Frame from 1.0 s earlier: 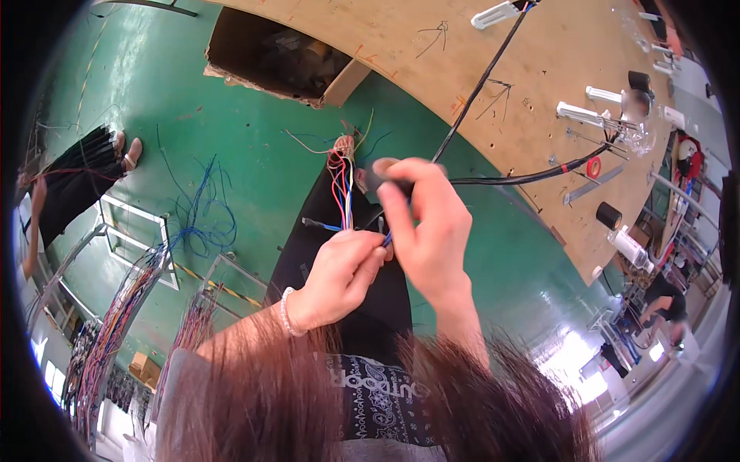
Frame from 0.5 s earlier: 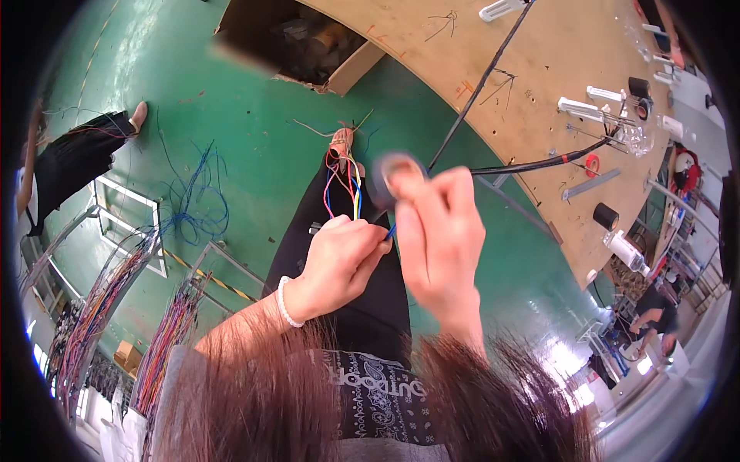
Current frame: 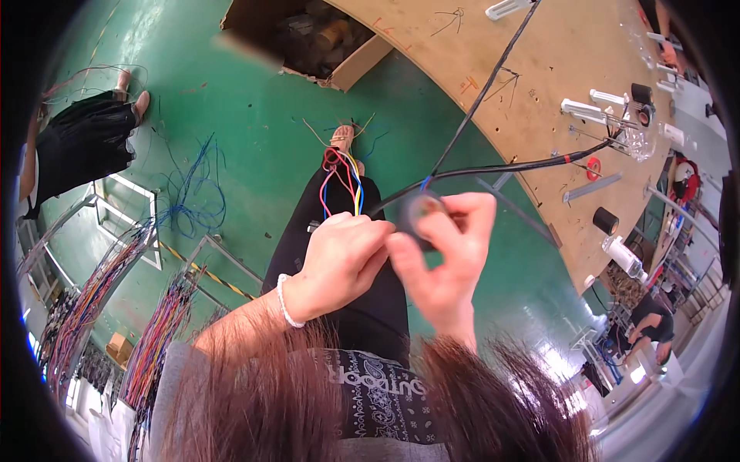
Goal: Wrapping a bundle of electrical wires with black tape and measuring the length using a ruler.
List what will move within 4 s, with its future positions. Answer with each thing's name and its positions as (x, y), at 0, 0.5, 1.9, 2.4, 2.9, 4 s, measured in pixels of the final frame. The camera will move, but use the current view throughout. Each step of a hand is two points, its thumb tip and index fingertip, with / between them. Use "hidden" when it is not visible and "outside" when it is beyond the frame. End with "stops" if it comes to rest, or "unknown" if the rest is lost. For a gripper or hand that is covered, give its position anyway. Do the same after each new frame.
roll of black tape: (422, 216) (432, 228) (397, 242) (377, 200) (374, 227) (394, 233)
partly taped bundle of colored wires: (376, 210) (396, 231) (362, 221) (375, 236) (398, 192) (377, 243)
left hand: (390, 246)/(383, 243) (394, 252)/(381, 256) (385, 255)/(377, 252) (391, 266)/(387, 263) (382, 259)/(379, 244) (374, 256)/(378, 261)
right hand: (404, 229)/(415, 221) (417, 229)/(417, 224) (368, 262)/(404, 238) (393, 195)/(419, 166) (375, 243)/(392, 213) (400, 232)/(387, 223)

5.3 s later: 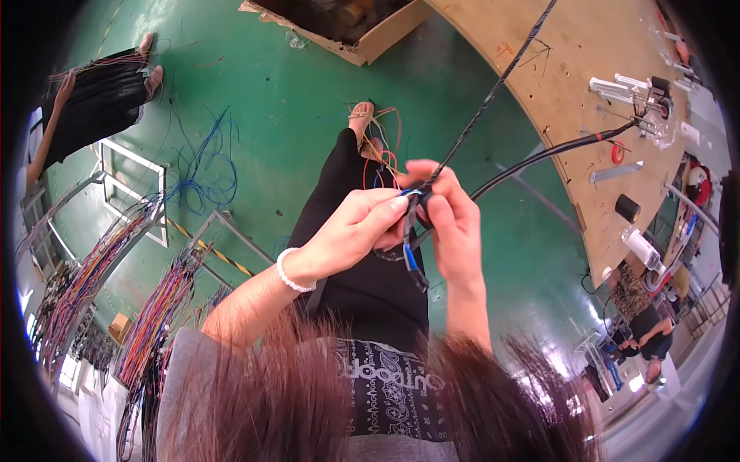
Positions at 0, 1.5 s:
roll of black tape: (421, 208) (381, 145)
partly taped bundle of colored wires: (413, 196) (396, 176)
left hand: (401, 196)/(401, 228) (382, 202)/(380, 191)
right hand: (439, 194)/(417, 199) (388, 202)/(391, 174)

